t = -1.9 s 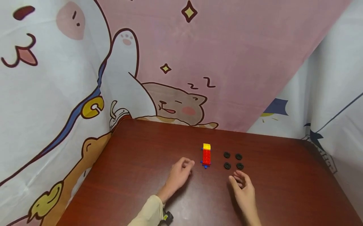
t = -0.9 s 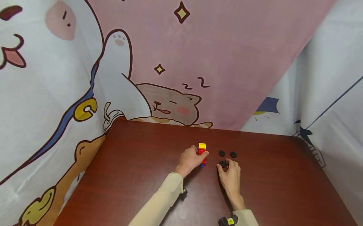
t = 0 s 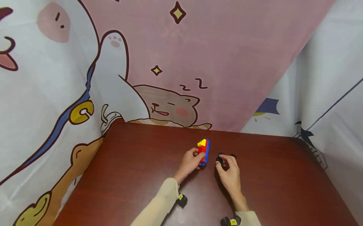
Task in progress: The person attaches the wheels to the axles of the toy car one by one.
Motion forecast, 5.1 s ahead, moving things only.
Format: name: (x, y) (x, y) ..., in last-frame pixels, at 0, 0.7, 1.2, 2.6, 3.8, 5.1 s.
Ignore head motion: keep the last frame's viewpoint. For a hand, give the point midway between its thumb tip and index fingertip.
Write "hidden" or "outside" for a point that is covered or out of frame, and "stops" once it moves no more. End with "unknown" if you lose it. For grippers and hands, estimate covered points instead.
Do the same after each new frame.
red, yellow and blue toy car: (204, 152) (209, 128) (209, 125) (209, 125) (209, 126) (220, 133)
black toy wheel: (220, 161) (227, 130) (224, 129) (213, 136) (213, 138) (222, 147)
left hand: (208, 154) (213, 131) (213, 127) (214, 131) (215, 133) (223, 136)
right hand: (223, 159) (228, 131) (228, 131) (215, 138) (215, 133) (228, 134)

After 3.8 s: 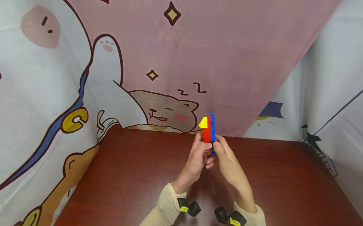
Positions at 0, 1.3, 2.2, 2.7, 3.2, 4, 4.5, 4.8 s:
red, yellow and blue toy car: (209, 133) (221, 141) (206, 146) (207, 147) stops
black toy wheel: (213, 147) (223, 156) (208, 158) (210, 159) (208, 160) (213, 160) stops
black toy wheel: hidden (236, 174) (236, 174) (236, 174) (236, 174) (236, 174) (236, 168) (228, 156)
left hand: (215, 140) (224, 144) (208, 131) (211, 132) (211, 132) (215, 133) (214, 132) (212, 131)
right hand: (215, 140) (229, 142) (240, 154) (254, 180) (244, 176) (241, 175) (241, 168) (233, 155)

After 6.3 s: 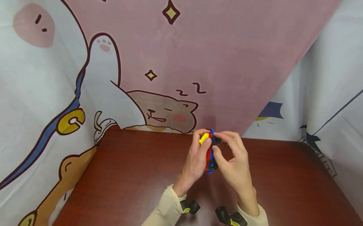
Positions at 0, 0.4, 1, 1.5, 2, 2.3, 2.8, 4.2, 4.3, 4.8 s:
red, yellow and blue toy car: (209, 151) (209, 152) (211, 154) (212, 154) (212, 155) (211, 154) (206, 148) (215, 134) (215, 133) (211, 132)
black toy wheel: (212, 165) (212, 166) (214, 168) (214, 169) (214, 170) (213, 168) (210, 162) (225, 147) (224, 146) hidden
black toy wheel: (216, 141) (213, 140) (214, 143) (214, 142) (215, 143) (213, 142) (212, 137) (225, 123) (225, 123) (218, 122)

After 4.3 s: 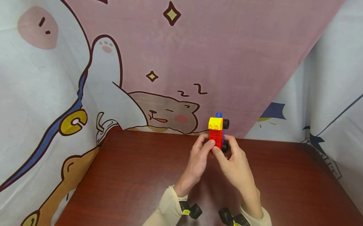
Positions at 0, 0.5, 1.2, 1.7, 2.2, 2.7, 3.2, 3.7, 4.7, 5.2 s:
black toy wheel: (225, 147) hidden hidden hidden hidden hidden hidden hidden (205, 148) hidden
black toy wheel: (226, 124) (219, 123) (211, 122) (206, 123) (206, 122) (208, 123) (211, 126) (210, 125) (205, 124) (208, 124)
black toy wheel: (237, 166) (237, 166) (237, 166) (237, 166) (237, 166) (236, 165) (236, 165) (233, 155) (212, 145) (209, 144)
right hand: (220, 143) (220, 147) (219, 143) (232, 139) (243, 158) (240, 165) (241, 164) (239, 155) (217, 145) (215, 146)

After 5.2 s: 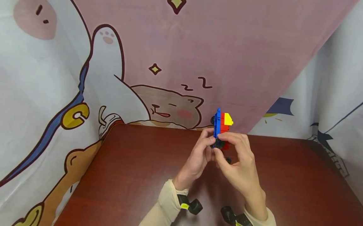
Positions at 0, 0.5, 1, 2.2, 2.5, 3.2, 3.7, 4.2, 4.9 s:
red, yellow and blue toy car: (222, 130) (221, 130) (228, 130) (237, 144) (229, 147) (219, 145) (220, 145) (221, 146) (223, 147)
black toy wheel: (213, 120) (213, 119) (218, 118) (230, 127) (221, 132) (211, 132) (212, 133) stops
black toy wheel: (218, 143) (216, 143) (221, 144) (231, 157) (224, 161) (215, 156) (216, 157) stops
left hand: (222, 134) (222, 136) (230, 137) (236, 146) (225, 134) (220, 131) (221, 132) stops
right hand: (220, 144) (232, 135) (230, 134) (247, 136) (237, 139) (241, 148) (237, 158) (232, 160) (235, 157)

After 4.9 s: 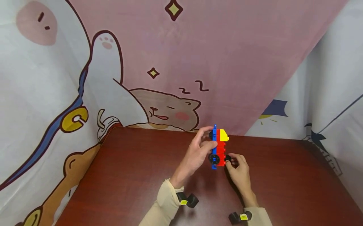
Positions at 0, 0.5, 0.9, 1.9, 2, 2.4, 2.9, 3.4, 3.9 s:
red, yellow and blue toy car: (220, 148) (219, 147) (220, 148) (221, 155) (222, 156) (222, 156) (220, 155) (218, 151) (218, 150)
black toy wheel: (214, 159) (214, 158) (215, 159) (217, 166) (219, 167) (220, 168) (219, 168) (216, 164) (216, 161)
black toy wheel: (229, 158) (230, 140) (237, 133) (223, 140) (224, 142) (220, 141) (217, 141) (212, 139) (214, 137)
left hand: (220, 134) (220, 135) (220, 136) (225, 138) (226, 138) (225, 139) (224, 138) (218, 135) (219, 134)
right hand: (232, 158) (234, 140) (240, 135) (226, 143) (226, 143) (226, 138) (224, 136) (231, 136) (223, 148)

